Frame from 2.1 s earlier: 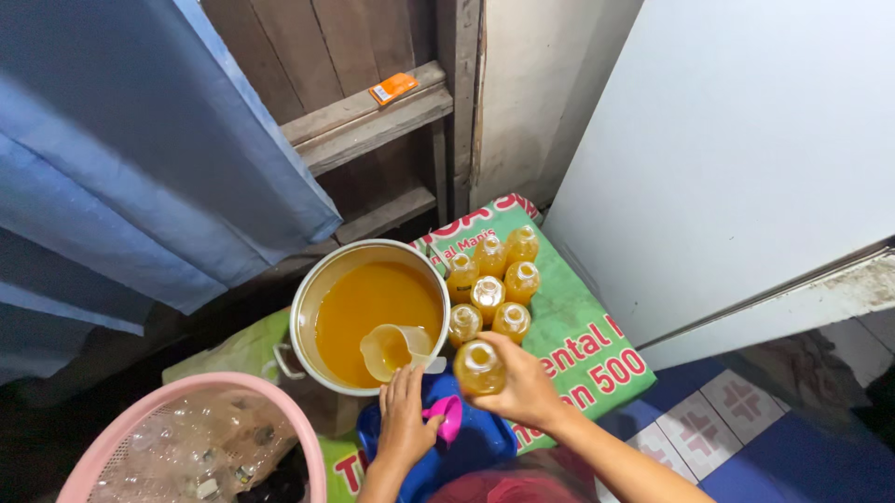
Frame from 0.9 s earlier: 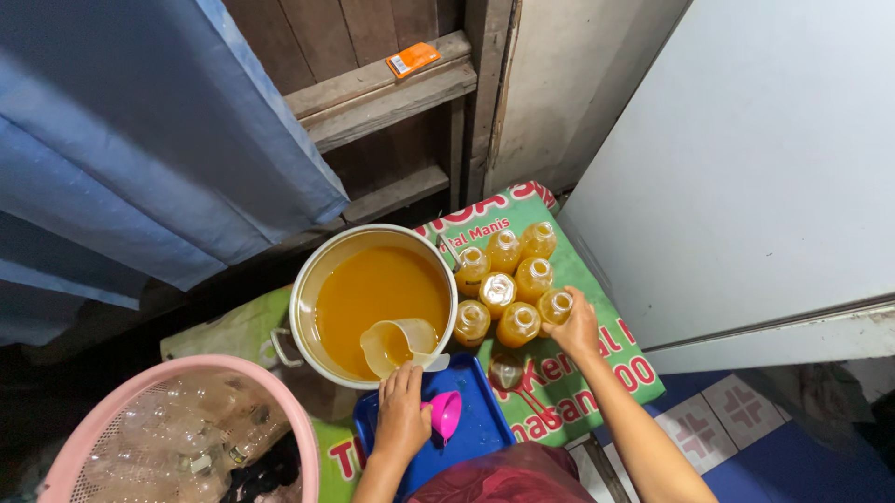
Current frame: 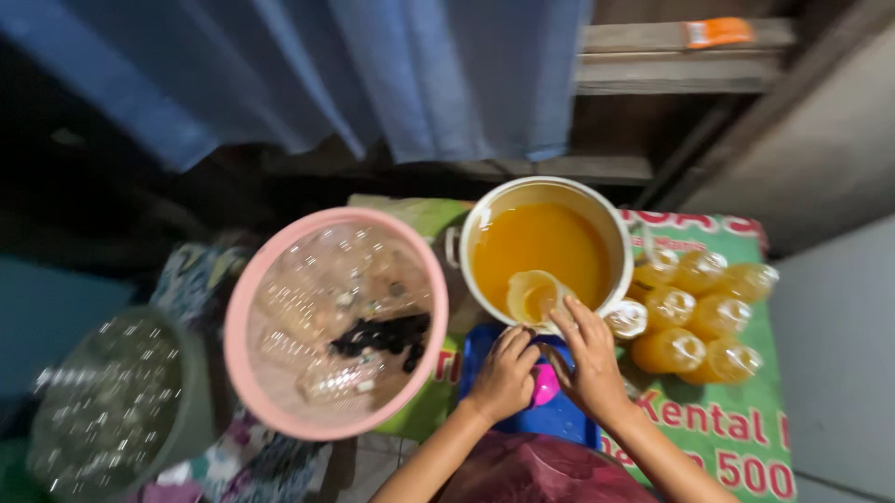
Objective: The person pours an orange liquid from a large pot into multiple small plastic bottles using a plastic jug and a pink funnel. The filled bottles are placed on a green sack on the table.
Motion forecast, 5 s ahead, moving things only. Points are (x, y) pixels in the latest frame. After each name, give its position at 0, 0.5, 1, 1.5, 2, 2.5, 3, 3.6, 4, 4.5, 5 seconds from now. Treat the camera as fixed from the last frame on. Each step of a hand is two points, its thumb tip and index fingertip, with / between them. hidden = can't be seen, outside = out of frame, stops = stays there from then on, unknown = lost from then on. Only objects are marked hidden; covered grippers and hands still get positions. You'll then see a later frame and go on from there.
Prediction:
small clear plastic bottle: hidden hidden hidden (398, 321) (492, 318) (486, 335) (512, 353) (525, 371) (522, 376) (487, 350) (492, 363)
pink funnel: (545, 384) (545, 384) (545, 384) (545, 384) (545, 384) (510, 385) (588, 319) (549, 322) (535, 330) (476, 321) (489, 336)
left hand: (529, 370)/(538, 349) (388, 361)/(376, 334) (369, 374)/(364, 348) (407, 357)/(400, 283) (511, 343)/(489, 284) (511, 357)/(483, 306) (527, 377)/(512, 322) (541, 401)/(528, 329) (540, 394)/(527, 334) (504, 365)/(485, 327) (504, 374)/(490, 339)
right hand: (550, 351)/(556, 311) (414, 386)/(400, 353) (405, 400)/(402, 374) (434, 353)/(447, 301) (525, 357)/(538, 321) (524, 399)/(523, 380) (637, 316)/(619, 329) (580, 328)/(584, 338) (560, 336)/(565, 336) (548, 344)/(561, 314) (553, 322)/(562, 308)

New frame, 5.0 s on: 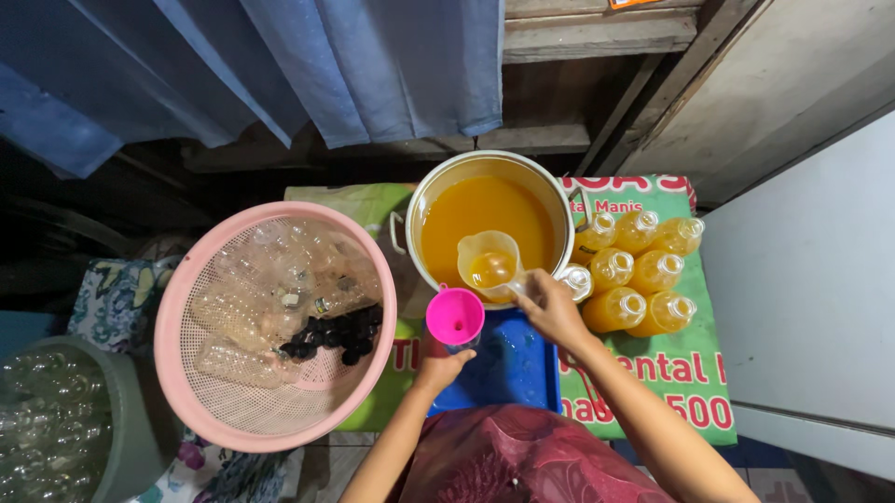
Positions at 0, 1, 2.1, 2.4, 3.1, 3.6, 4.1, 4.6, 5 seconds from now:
small clear plastic bottle: (460, 344) (455, 278) (455, 268) (454, 268) (454, 266) (454, 266) (452, 272) stops
pink funnel: (454, 317) (454, 239) (454, 227) (452, 227) (452, 225) (450, 225) (448, 232) stops
translucent plastic jug: (491, 263) (558, 206) (537, 200) (535, 199) (533, 201) (529, 197) (533, 221) (511, 265) (508, 271)
left hand: (473, 353)/(456, 321) (474, 281)/(458, 248) (468, 273)/(455, 237) (468, 273)/(453, 236) (467, 273)/(450, 229) (469, 275)/(449, 235) stops
right hand: (515, 297)/(523, 281) (596, 217)/(606, 172) (554, 208)/(557, 157) (552, 206)/(554, 153) (549, 209)/(549, 157) (553, 206)/(555, 152) (549, 237)/(567, 221) (522, 293)/(542, 285) (517, 293)/(541, 264)

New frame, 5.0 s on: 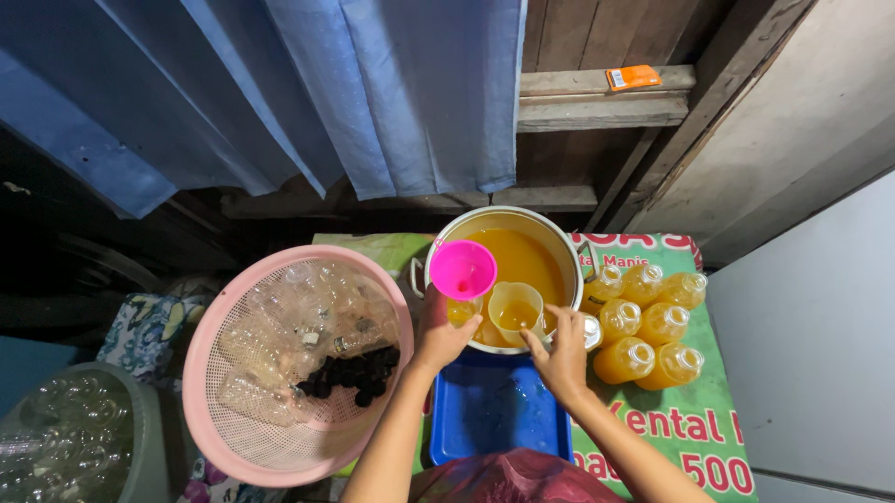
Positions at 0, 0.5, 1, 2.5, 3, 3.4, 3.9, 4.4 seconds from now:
pink funnel: (461, 271) (502, 255) (505, 406) stops
translucent plastic jug: (516, 310) (513, 312) (513, 312) (530, 268) (526, 271) (520, 274) stops
right hand: (524, 332)/(547, 305) (517, 292)/(520, 280) (517, 413)/(519, 412) (561, 293)/(572, 274) (555, 281)/(572, 252) (539, 282)/(547, 244) (530, 287)/(537, 248) (531, 286)/(535, 247)

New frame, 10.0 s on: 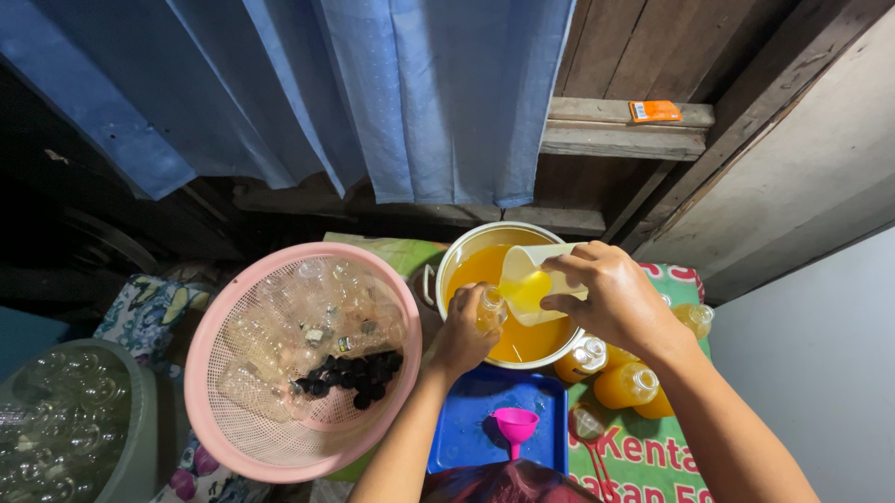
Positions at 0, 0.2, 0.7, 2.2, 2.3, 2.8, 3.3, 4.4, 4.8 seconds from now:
translucent plastic jug: (540, 284) (540, 284) (539, 283) (540, 277) (540, 277) (538, 273) (538, 265) (540, 255) (548, 290)
right hand: (548, 306)/(545, 266) (547, 305)/(544, 265) (548, 306)/(542, 266) (547, 311)/(538, 274) (547, 312)/(537, 274) (546, 312)/(532, 274) (546, 309)/(528, 271) (547, 312)/(527, 287) (555, 305)/(564, 272)

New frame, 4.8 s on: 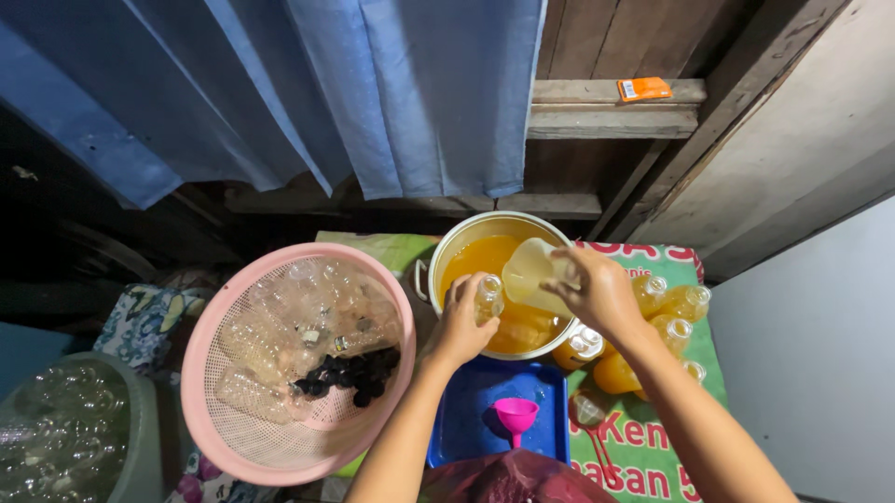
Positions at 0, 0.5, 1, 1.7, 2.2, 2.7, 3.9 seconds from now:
small clear plastic bottle: (487, 299) (499, 315) (506, 328) (500, 327) (529, 321) (540, 326) (528, 335)
translucent plastic jug: (538, 275) (480, 260) (475, 255) (462, 268) (460, 283) (473, 302) (496, 299)
left hand: (494, 319)/(483, 272) (511, 340)/(487, 274) (513, 355)/(506, 278) (510, 353)/(497, 286) (479, 294)/(466, 300) (482, 311)/(471, 303) (495, 306)/(488, 312)
right hand: (546, 290)/(553, 256) (512, 292)/(511, 277) (497, 290)/(500, 274) (493, 378)/(509, 296) (515, 345)/(543, 292) (523, 347)/(555, 297) (505, 365)/(555, 317)

